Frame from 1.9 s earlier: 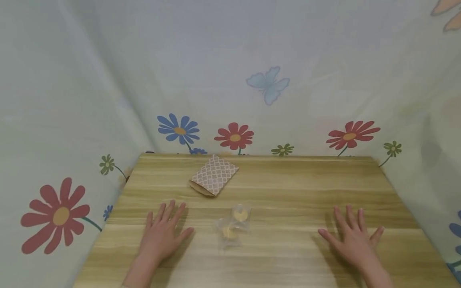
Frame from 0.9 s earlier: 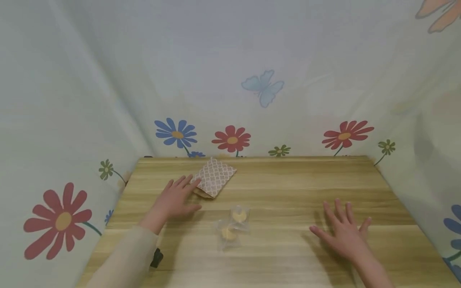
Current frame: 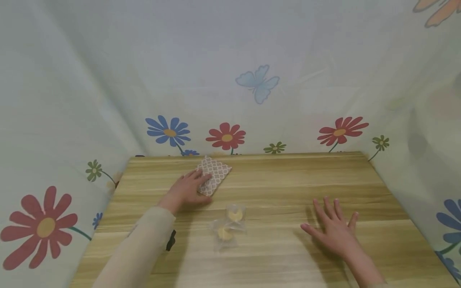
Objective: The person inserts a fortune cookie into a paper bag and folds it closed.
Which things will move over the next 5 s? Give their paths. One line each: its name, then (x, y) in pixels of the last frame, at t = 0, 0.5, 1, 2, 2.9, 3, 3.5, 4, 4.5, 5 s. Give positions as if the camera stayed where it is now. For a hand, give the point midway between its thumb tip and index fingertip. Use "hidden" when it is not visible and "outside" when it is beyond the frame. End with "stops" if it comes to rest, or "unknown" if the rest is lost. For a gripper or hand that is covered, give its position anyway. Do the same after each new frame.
patterned paper bag: (212, 175) (213, 177) (211, 180) (207, 190) (207, 192) (207, 192) (198, 192) (201, 194) (202, 197) (200, 198)
left hand: (207, 185) (209, 187) (207, 192) (203, 196) (206, 200) (206, 200) (202, 199) (200, 197) (196, 201) (203, 200)

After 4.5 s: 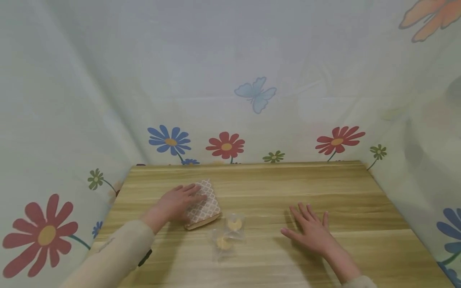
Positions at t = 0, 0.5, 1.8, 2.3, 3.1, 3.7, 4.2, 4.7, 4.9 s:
patterned paper bag: (201, 204) (199, 206) (201, 205) (202, 206) (205, 205) (212, 201) stops
left hand: (196, 208) (203, 207) (203, 202) (204, 204) (206, 200) (212, 199) (216, 199) stops

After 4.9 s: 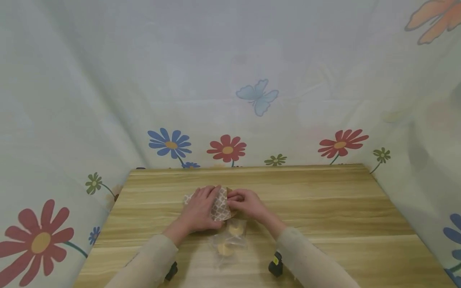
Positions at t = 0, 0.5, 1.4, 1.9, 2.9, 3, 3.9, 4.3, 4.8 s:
patterned paper bag: (217, 205) (216, 205) (218, 205) (216, 204) (214, 206) (214, 205) (209, 204) stops
left hand: (219, 202) (217, 202) (218, 202) (216, 201) (213, 204) (212, 203) (204, 202) stops
right hand: (223, 199) (221, 200) (219, 193) (219, 192) (218, 193) (220, 193) (238, 211) (235, 216) (230, 221)

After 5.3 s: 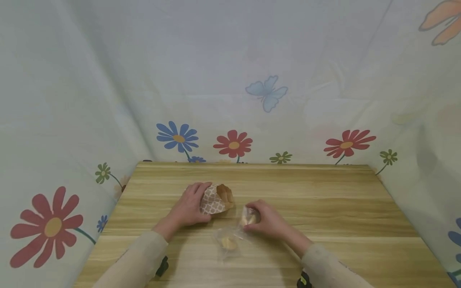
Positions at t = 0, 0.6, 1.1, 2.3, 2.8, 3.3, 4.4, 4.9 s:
patterned paper bag: (212, 200) (214, 200) (218, 201) (223, 201) (224, 200) (225, 199) (217, 189) (217, 189)
fortune cookie in clear wrapper: (249, 218) (253, 211) (250, 189) (243, 194) (239, 194) (236, 190) hidden hidden
left hand: (208, 198) (210, 198) (215, 199) (219, 198) (219, 196) (221, 195) (215, 189) (214, 188)
right hand: (240, 215) (245, 204) (242, 184) (233, 186) (237, 188) (234, 192) (239, 185) (228, 219)

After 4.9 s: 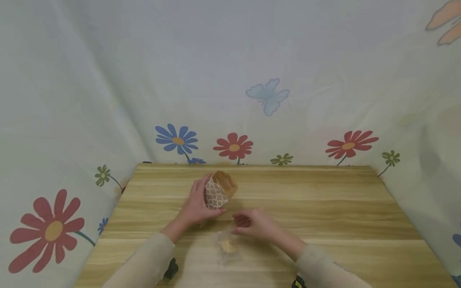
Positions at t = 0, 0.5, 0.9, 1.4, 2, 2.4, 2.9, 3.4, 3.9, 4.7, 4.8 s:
patterned paper bag: (217, 192) (215, 192) (213, 192) (215, 193) (214, 193) (214, 194) (218, 197) (223, 201) (225, 200) (228, 202) (228, 201)
fortune cookie in clear wrapper: (228, 246) (228, 246) (223, 252) (222, 254) (224, 247) (231, 236) (260, 203) (247, 183) (243, 191) (241, 194) (240, 194)
left hand: (214, 191) (212, 191) (211, 191) (212, 191) (211, 192) (211, 193) (214, 195) (219, 198) (221, 198) (224, 198) (225, 198)
right hand: (228, 222) (222, 228) (218, 233) (218, 242) (217, 243) (226, 228) (252, 196) (241, 178) (235, 185) (236, 190) (236, 191)

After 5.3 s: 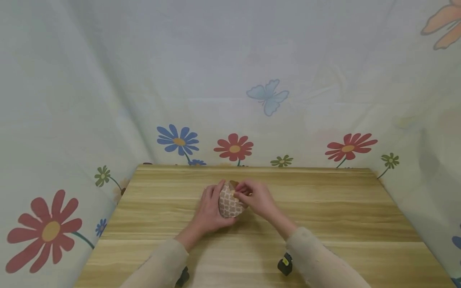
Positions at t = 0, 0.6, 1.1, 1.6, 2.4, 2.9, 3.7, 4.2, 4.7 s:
patterned paper bag: (228, 202) (229, 203) (230, 204) (230, 205) (230, 205) (232, 208) (235, 216) stops
right hand: (231, 192) (228, 194) (232, 193) (229, 196) (243, 188) (244, 191) (241, 186) stops

